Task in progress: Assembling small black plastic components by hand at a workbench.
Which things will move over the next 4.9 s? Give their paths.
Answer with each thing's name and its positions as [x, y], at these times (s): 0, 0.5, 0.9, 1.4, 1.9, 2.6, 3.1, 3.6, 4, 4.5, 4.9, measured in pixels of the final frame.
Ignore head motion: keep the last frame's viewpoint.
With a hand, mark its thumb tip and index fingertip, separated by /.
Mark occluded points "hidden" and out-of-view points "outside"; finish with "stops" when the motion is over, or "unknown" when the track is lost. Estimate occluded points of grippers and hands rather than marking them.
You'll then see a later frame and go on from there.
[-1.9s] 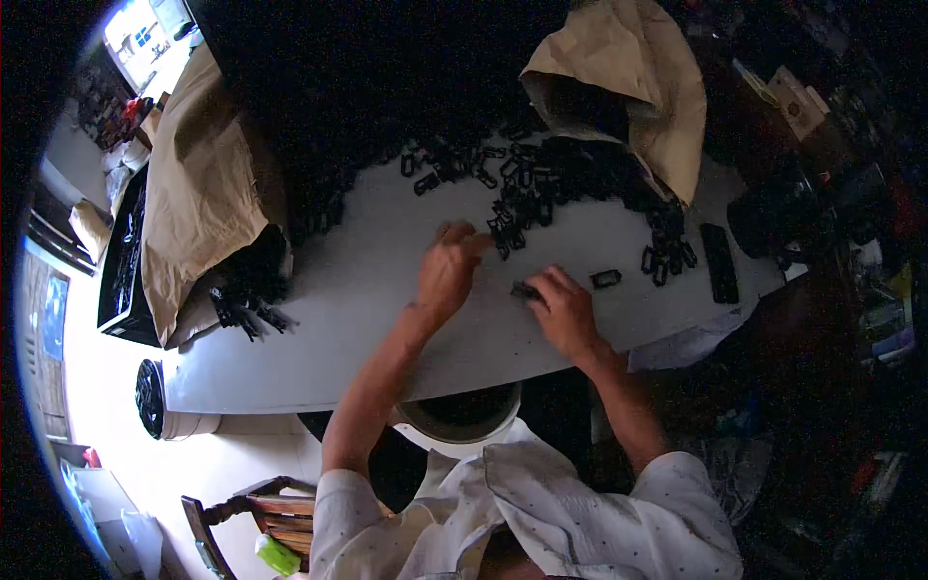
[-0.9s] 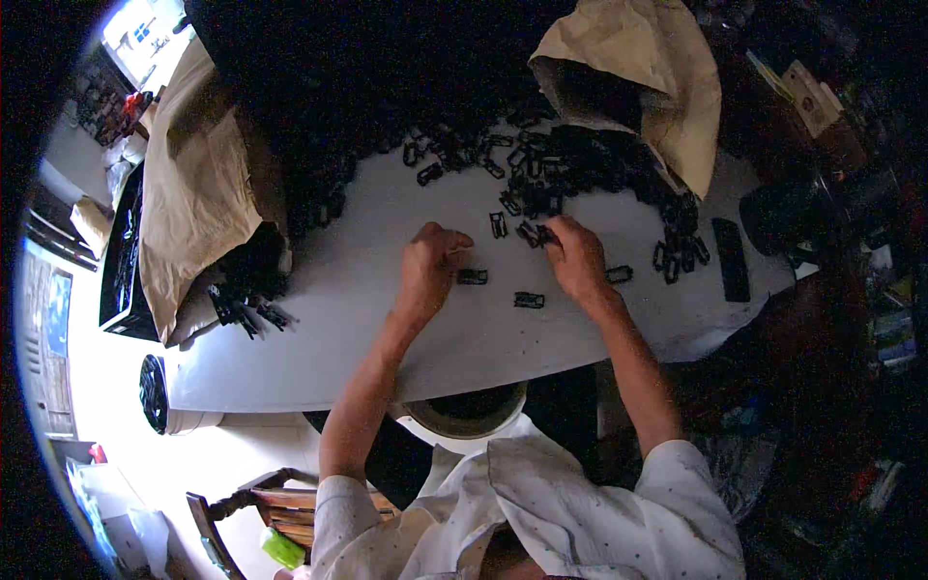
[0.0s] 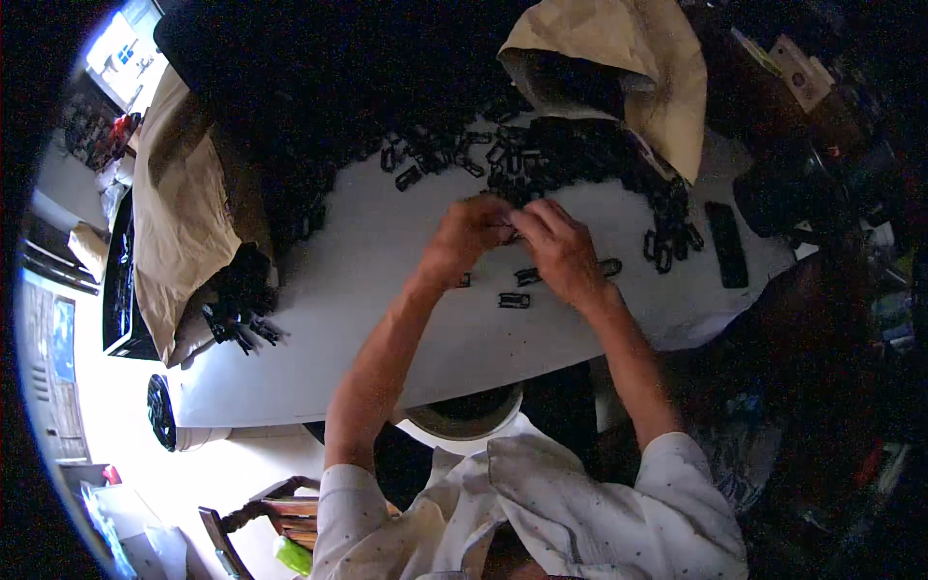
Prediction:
small black plastic clip: [515, 300] [515, 300] [515, 300] [515, 300] [515, 300] [514, 303] [512, 300] [511, 302] [512, 299] [524, 298] [476, 351]
small black plastic clip: [510, 235] [526, 245] stops
small black plastic clip: hidden [477, 231] [460, 220] [460, 247] stops
black oval plastic frame: [610, 267] [605, 268] [601, 269] [602, 275] [574, 276] [519, 296] [517, 294] [513, 294] [514, 294] [526, 288] [479, 342]
bunch of long black plastic parts: [241, 323] [241, 323] [241, 323] [241, 323] [241, 323] [241, 330] [250, 309] [312, 317] [314, 312] [310, 327] [310, 327]
long black forked plastic part: hidden hidden hidden hidden hidden hidden hidden [347, 285] [355, 281] [394, 305] [453, 346]
left hand: [499, 235]/[509, 224] [456, 225]/[479, 210] [459, 231]/[465, 211] [440, 252]/[445, 224] [346, 329]/[347, 318] [257, 331]/[244, 318] [276, 295]/[252, 279] [338, 317]/[316, 296] [351, 323]/[358, 306] [389, 315]/[389, 307] [438, 337]/[458, 329]
right hand: [523, 238]/[520, 217] [547, 242]/[545, 220] [613, 261]/[610, 237] [613, 275]/[602, 257] [575, 286]/[581, 263] [534, 309]/[528, 285] [530, 303]/[525, 281] [527, 306]/[522, 283] [527, 301]/[527, 280] [527, 311]/[528, 290] [497, 351]/[485, 331]

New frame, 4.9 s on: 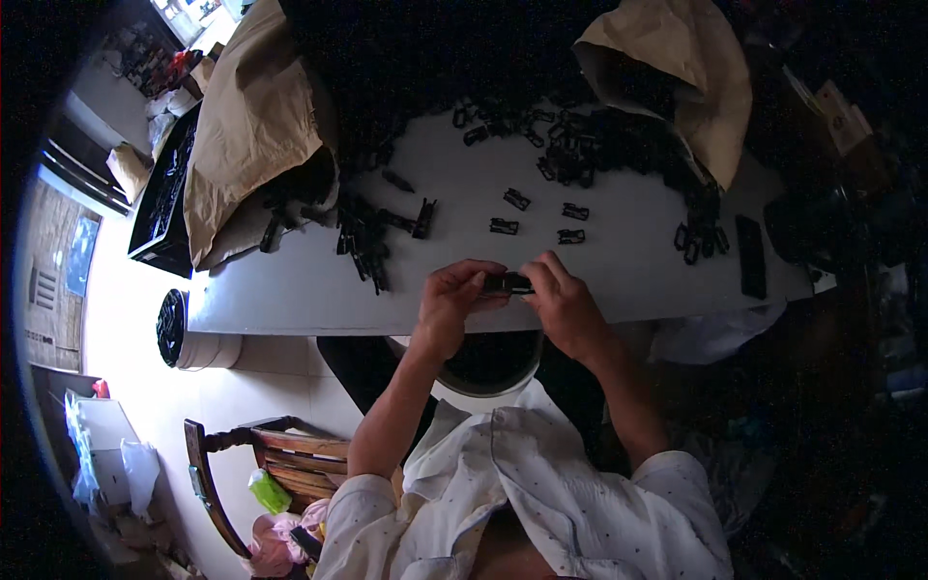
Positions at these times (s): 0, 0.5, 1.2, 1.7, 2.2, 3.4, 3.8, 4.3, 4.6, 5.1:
small black plastic clip: [518, 284] [517, 288] [511, 296] [510, 318] hidden hidden hidden hidden hidden hidden
small black plastic clip: [571, 236] [571, 236] [571, 236] [571, 236] [571, 236] [571, 236] [567, 237] [570, 246] [557, 255] [506, 278]
black oval plastic frame: [519, 283] [518, 286] [513, 294] [512, 316] hidden hidden hidden hidden hidden hidden
black oval plastic frame: hidden hidden hidden hidden hidden [609, 236] [575, 234] [573, 244] [560, 250] [508, 274]
long black forked plastic part: [494, 283] [495, 285] [494, 294] [489, 316] hidden hidden hidden hidden hidden hidden
long black forked plastic part: [423, 219] [423, 219] [423, 219] [423, 219] [423, 219] [423, 219] [423, 219] [428, 212] [467, 220] [484, 277]
left hand: [483, 271]/[501, 269] [479, 280]/[496, 274] [495, 297]/[499, 284] [497, 327]/[501, 307] [471, 354]/[484, 340] [400, 327]/[406, 309] [410, 285]/[418, 272] [424, 231]/[418, 210] [453, 225]/[460, 223] [478, 261]/[492, 262]
right hand: [532, 298]/[527, 274] [528, 303]/[525, 278] [525, 311]/[518, 292] [510, 328]/[515, 315] [498, 361]/[503, 342] [609, 247]/[616, 223] [576, 247]/[572, 224] [578, 256]/[583, 237] [555, 265]/[560, 246] [519, 291]/[513, 266]

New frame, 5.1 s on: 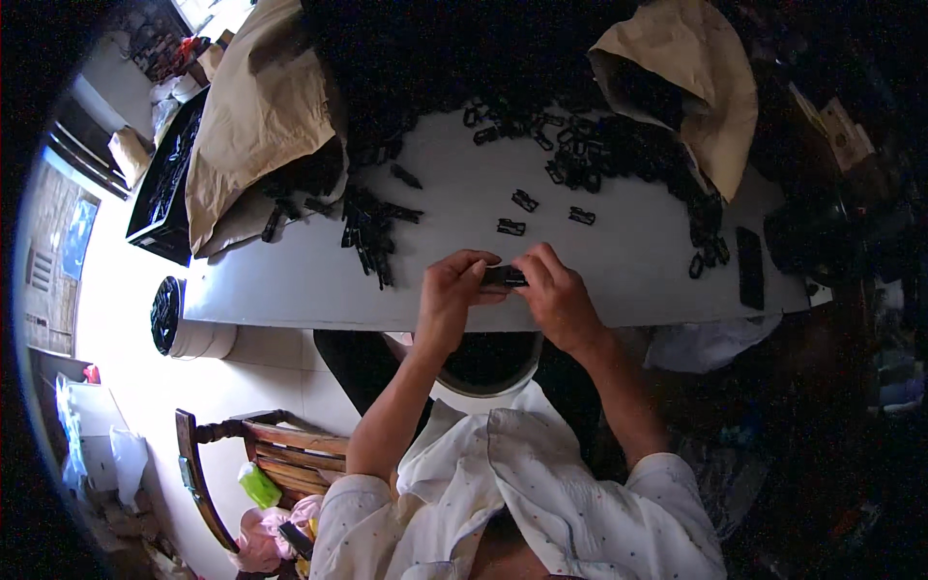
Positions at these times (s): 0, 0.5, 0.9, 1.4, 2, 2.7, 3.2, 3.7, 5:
small black plastic clip: [512, 277] [508, 284] [502, 310] hidden hidden hidden hidden hidden hidden
small black plastic clip: [581, 216] [581, 216] [581, 216] [581, 216] [581, 216] [581, 216] [580, 214] [581, 210] [502, 288]
black oval plastic frame: [513, 274] [510, 283] [505, 308] hidden hidden hidden hidden hidden hidden
black oval plastic frame: [696, 265] [696, 265] [696, 265] [696, 265] [691, 257] [612, 225] [584, 213] [585, 210] [503, 287]
long black forked plastic part: [492, 275] [494, 284] [483, 306] hidden hidden hidden hidden hidden hidden
long black forked plastic part: hidden hidden hidden hidden [408, 223] [482, 280] [493, 280] [495, 285] [492, 291]
left hand: [485, 260]/[498, 261] [492, 274]/[500, 264] [497, 313]/[501, 288] [478, 357]/[483, 348] [399, 218]/[403, 209] [465, 277]/[469, 272] [473, 282]/[481, 275] [477, 291]/[485, 280] [485, 284]/[496, 277]
right hand: [523, 291]/[519, 266] [519, 295]/[513, 276] [500, 321]/[512, 302] [517, 271]/[523, 252] [687, 264]/[695, 254] [603, 238]/[609, 219] [580, 228]/[583, 206] [582, 223]/[588, 204] [519, 295]/[515, 280]

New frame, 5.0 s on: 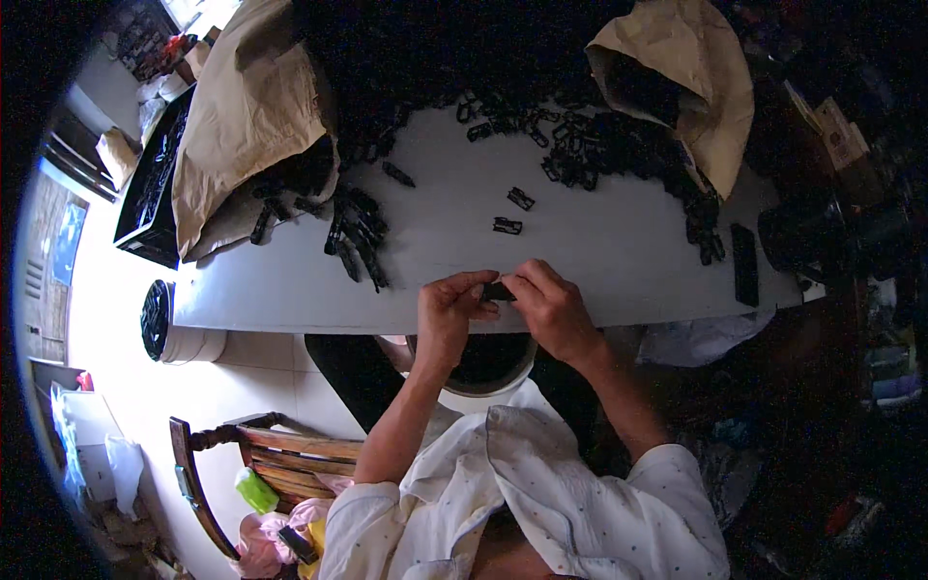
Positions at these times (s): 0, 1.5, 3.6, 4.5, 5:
small black plastic clip: [508, 226] [508, 226] [508, 226] [512, 227] [493, 255]
black oval plastic frame: hidden [592, 201] [522, 274] [515, 226] [494, 253]
long black forked plastic part: [397, 174] [397, 174] [397, 174] [437, 186] [473, 254]
left hand: [482, 285]/[493, 277] [491, 336]/[508, 326] [512, 265]/[513, 262] [424, 195]/[431, 187] [463, 244]/[477, 243]
right hand: [517, 296]/[513, 281] [595, 212]/[601, 199] [522, 284]/[524, 252] [521, 235]/[519, 217] [501, 269]/[495, 244]

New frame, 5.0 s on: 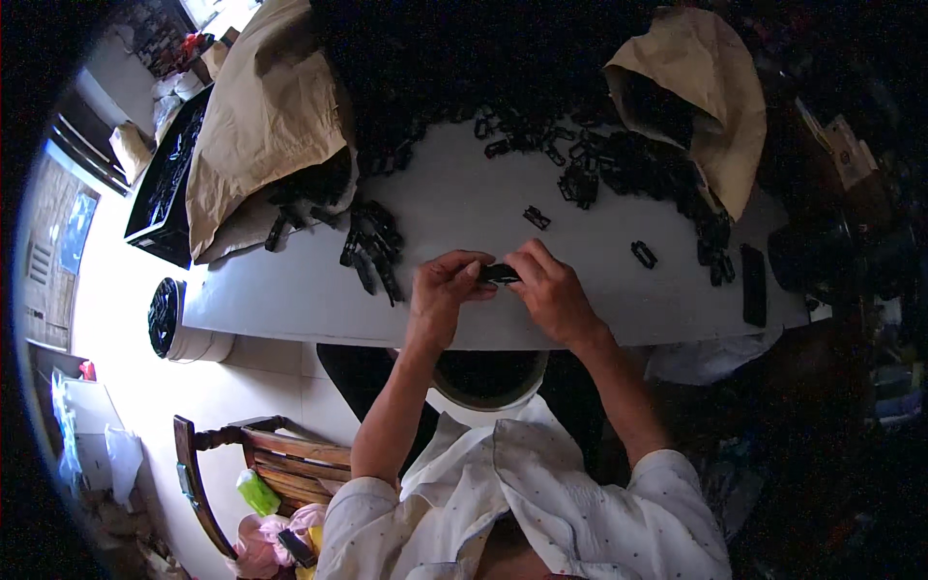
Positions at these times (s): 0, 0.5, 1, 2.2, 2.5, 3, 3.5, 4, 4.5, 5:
small black plastic clip: [508, 274] [502, 286] [515, 325] hidden hidden hidden hidden hidden hidden hidden
small black plastic clip: [536, 217] [536, 217] [536, 217] [536, 217] [537, 217] [537, 221] [469, 274] [484, 306] [500, 339] hidden
black oval plastic frame: [509, 271] [503, 285] [516, 323] hidden hidden hidden hidden hidden hidden hidden
black oval plastic frame: [644, 254] [644, 254] [644, 254] [584, 228] [545, 214] [538, 220] [470, 272] [486, 304] [501, 338] hidden
bunch of long black plastic parts: [373, 246] [373, 246] [373, 246] [378, 229] [385, 225] [386, 240] stops
long black forked plastic part: [489, 273] [489, 288] [493, 324] hidden hidden hidden hidden hidden hidden hidden
long black forked plastic part: hidden hidden hidden hidden hidden [453, 262] [457, 275] [487, 300] [482, 337] hidden
left hand: [478, 262]/[492, 261] [498, 290]/[503, 266] [497, 330]/[507, 311] [403, 253]/[408, 232] [397, 246]/[407, 225] [423, 258]/[434, 249] [449, 272]/[460, 266] [496, 297]/[493, 281] [486, 342]/[495, 328] [488, 379]/[496, 364]
right hand: [515, 287]/[510, 263] [512, 301]/[510, 280] [507, 330]/[516, 316] [576, 233]/[577, 215] [542, 223]/[549, 208] [539, 230]/[546, 219] [494, 282]/[486, 264] [504, 305]/[500, 293] [486, 354]/[498, 333] [574, 198]/[579, 196]

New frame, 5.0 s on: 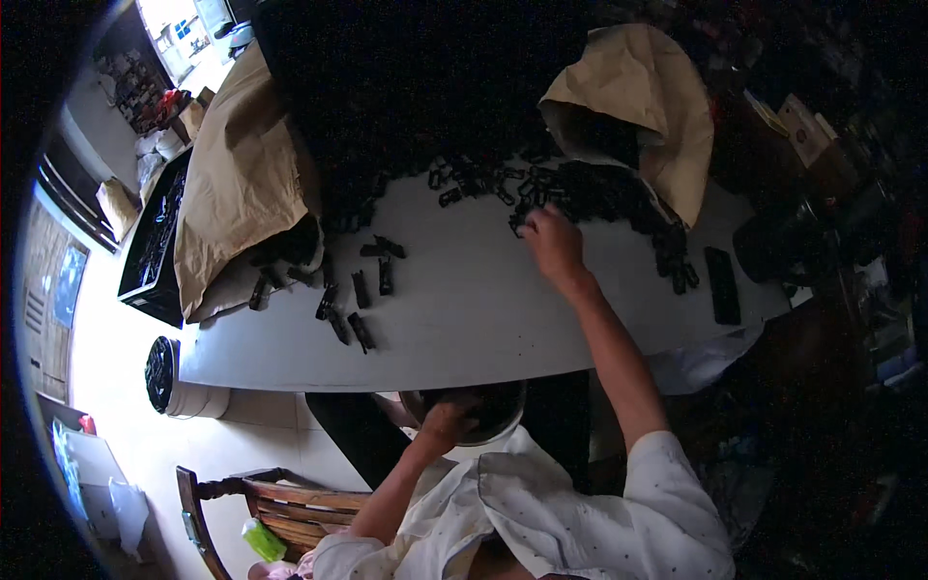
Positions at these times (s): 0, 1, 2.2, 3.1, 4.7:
small black plastic clip: [522, 223] [497, 292] stops
small black plastic clip: hidden hidden [511, 250] [517, 249] [537, 293]
left hand: [468, 414]/[474, 400] [535, 243]/[541, 227] [501, 261]/[506, 232] [502, 256]/[502, 245] [506, 250]/[511, 235]
right hand: [527, 233]/[532, 231] [559, 225]/[558, 206] [508, 260]/[514, 244] [524, 257]/[523, 239] [521, 241]/[513, 234]

